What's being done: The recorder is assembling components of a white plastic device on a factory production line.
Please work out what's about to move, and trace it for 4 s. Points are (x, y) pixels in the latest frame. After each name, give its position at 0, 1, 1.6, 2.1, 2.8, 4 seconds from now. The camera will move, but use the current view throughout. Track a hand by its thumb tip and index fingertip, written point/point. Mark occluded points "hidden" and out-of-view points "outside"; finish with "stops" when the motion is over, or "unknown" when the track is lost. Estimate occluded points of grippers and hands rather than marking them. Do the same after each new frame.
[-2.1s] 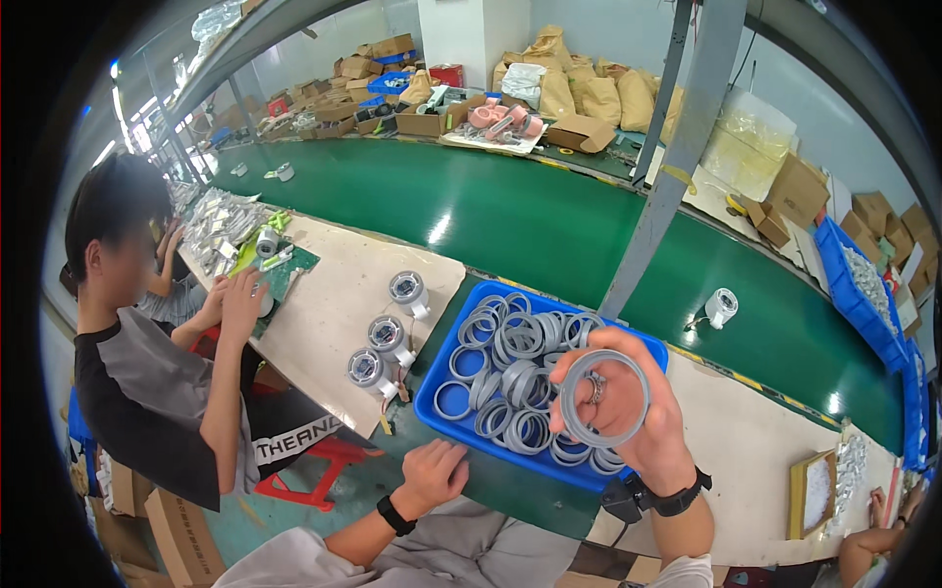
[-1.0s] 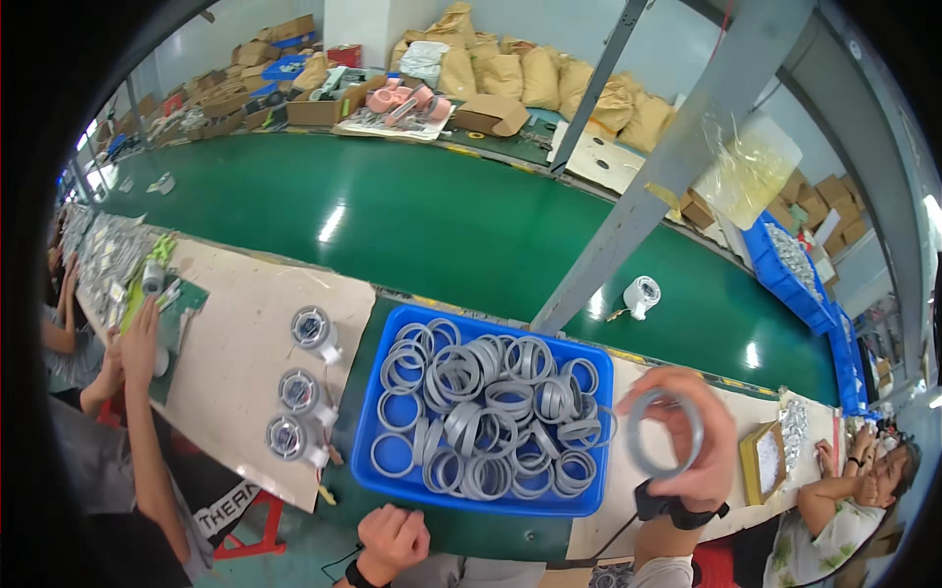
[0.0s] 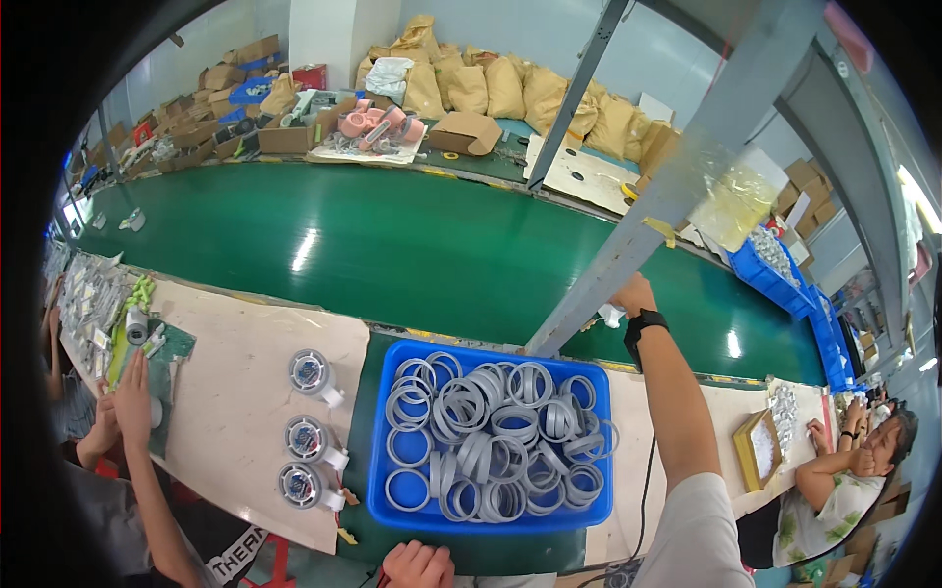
grey plastic ring: (639, 356) outside outside outside outside (305, 506)
white fan housing with circuit board: (612, 310) outside outside outside outside (308, 509)
left hand: (443, 555)/(445, 553) outside/(538, 565) outside outside outside/(514, 586) (325, 526)/(286, 489)
right hand: (605, 296)/(613, 289) outside/(545, 586) outside outside outside (643, 548)/(657, 515)

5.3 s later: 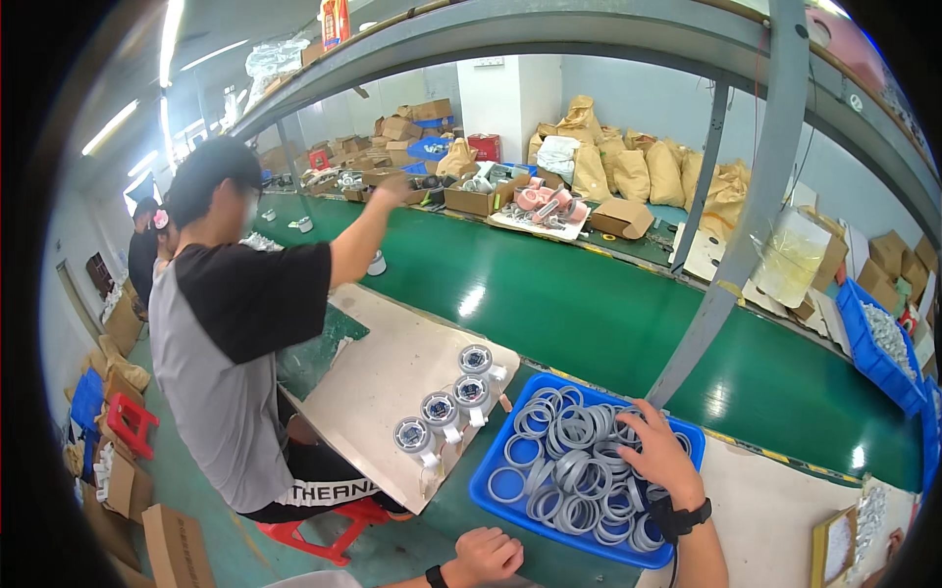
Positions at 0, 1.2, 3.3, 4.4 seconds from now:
left hand: (518, 543)/(511, 548) (522, 541)/(515, 546) (520, 543)/(513, 551) (422, 295)/(424, 290)
right hand: (620, 451)/(622, 419) (634, 474)/(630, 427) (652, 475)/(655, 427) outside/(715, 520)

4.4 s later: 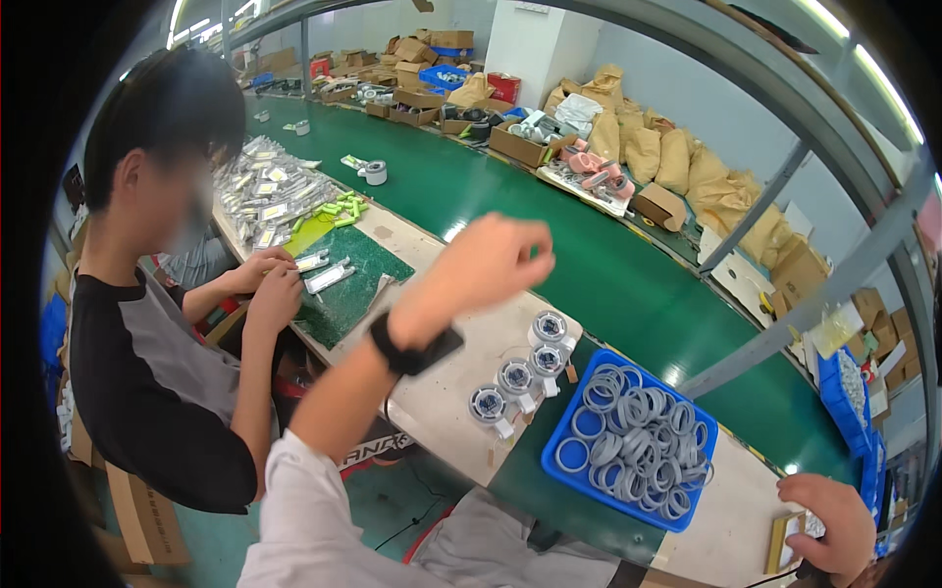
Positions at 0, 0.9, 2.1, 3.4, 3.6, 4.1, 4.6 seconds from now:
white fan with wired handle and green battery: hidden (527, 134) (554, 91) (676, 543) (654, 537) (662, 534) (682, 500)
left hand: (545, 266)/(540, 258) (519, 144)/(519, 132) (548, 103)/(545, 94) (622, 574)/(628, 545) (609, 561)/(615, 528) (616, 579)/(624, 553) (467, 401)/(467, 357)
right hand: (786, 546)/(788, 499) (747, 527)/(737, 532) (749, 579)/(742, 580) (650, 579)/(694, 505) (633, 569)/(666, 507) (654, 552)/(699, 509) (605, 524)/(648, 476)

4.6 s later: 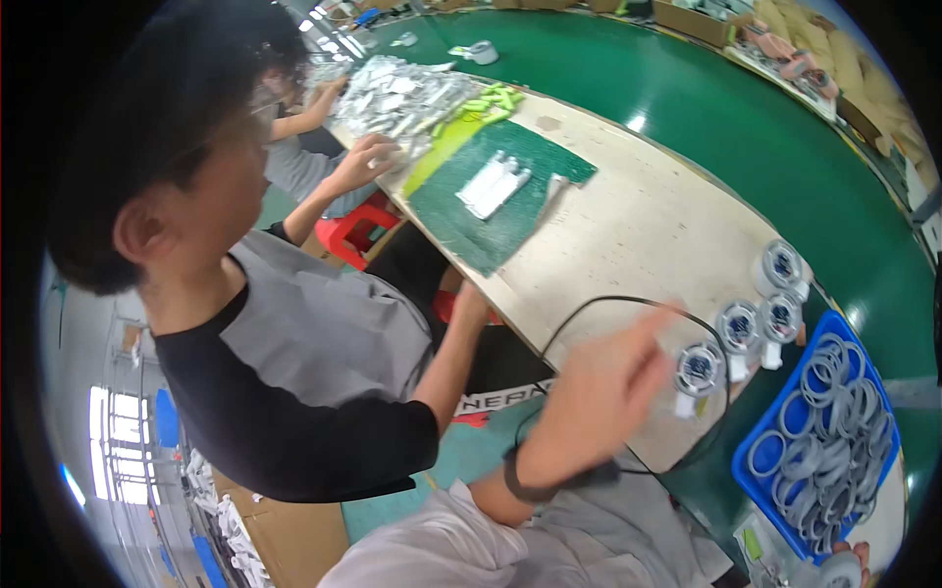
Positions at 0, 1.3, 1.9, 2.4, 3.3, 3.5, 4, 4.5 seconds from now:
white fan with wired handle and green battery: (839, 572) (814, 585) outside outside (804, 569) (802, 566) (787, 565) (777, 562)
left hand: (663, 367)/(672, 302) outside/(744, 570) outside outside outside outside outside outside/(732, 579)
right hand: (760, 565)/(831, 523) outside/(842, 538) outside/(838, 587) outside/(836, 579) outside/(831, 553) (787, 586)/(829, 550) unknown

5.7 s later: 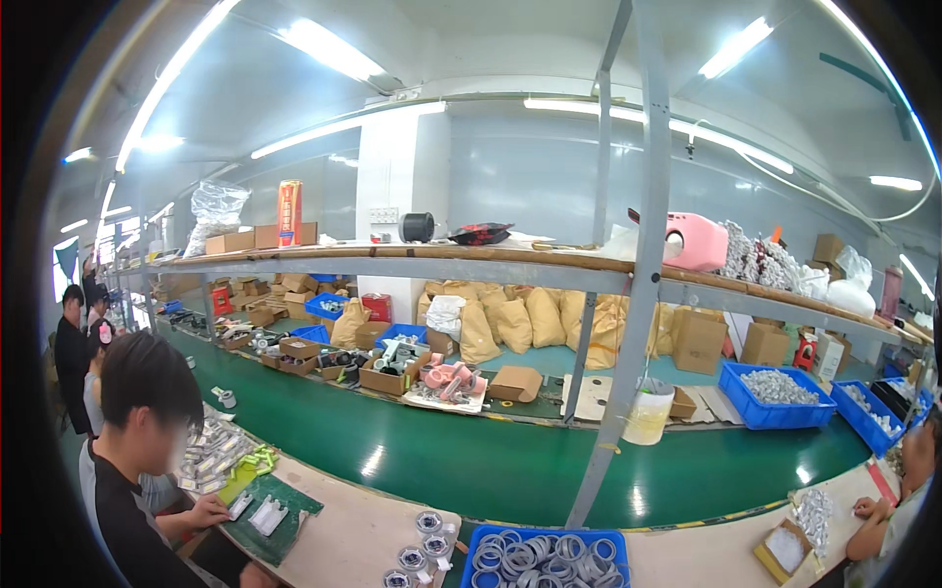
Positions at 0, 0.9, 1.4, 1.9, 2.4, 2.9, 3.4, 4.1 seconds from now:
white fan with wired handle and green battery: hidden outside outside outside outside (407, 535) (436, 399) hidden
left hand: outside outside outside outside (408, 587)/(470, 574) (365, 535)/(338, 516) outside/(350, 577) (354, 587)/(349, 580)
right hand: outside outside/(552, 587) outside outside/(594, 568) outside/(474, 569) (403, 537)/(402, 528) (443, 379)/(436, 387) (451, 372)/(446, 374)

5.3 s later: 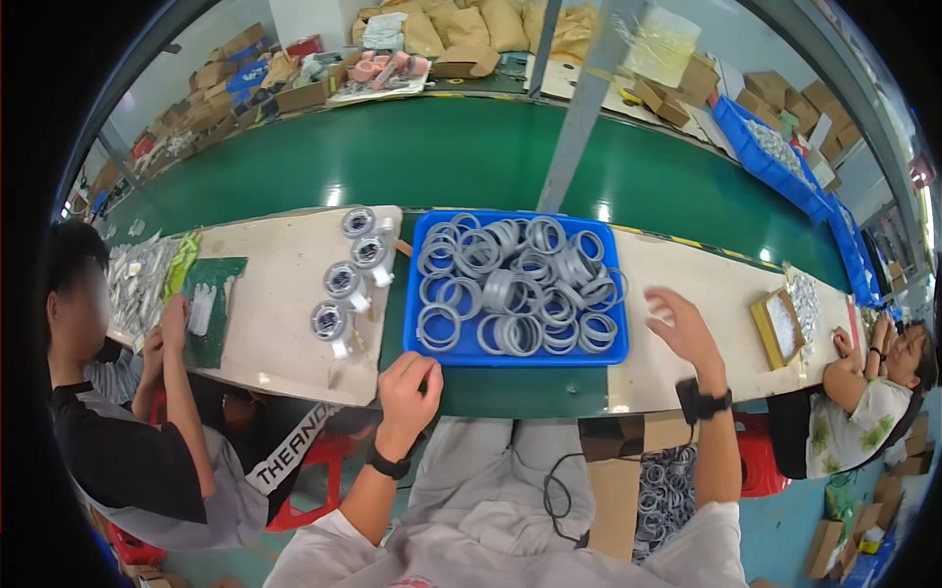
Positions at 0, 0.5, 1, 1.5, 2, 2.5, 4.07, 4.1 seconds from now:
left hand: (436, 368)/(434, 369) (454, 382)/(449, 388) (442, 371)/(439, 372) (440, 389)/(436, 393) (450, 376)/(444, 382) stops
right hand: (651, 325)/(649, 296) (617, 304)/(604, 267) (607, 332)/(599, 280) (612, 315)/(591, 265) (611, 307)/(599, 279) (613, 296)/(603, 275) (618, 298)/(614, 282) (620, 296)/(616, 281)

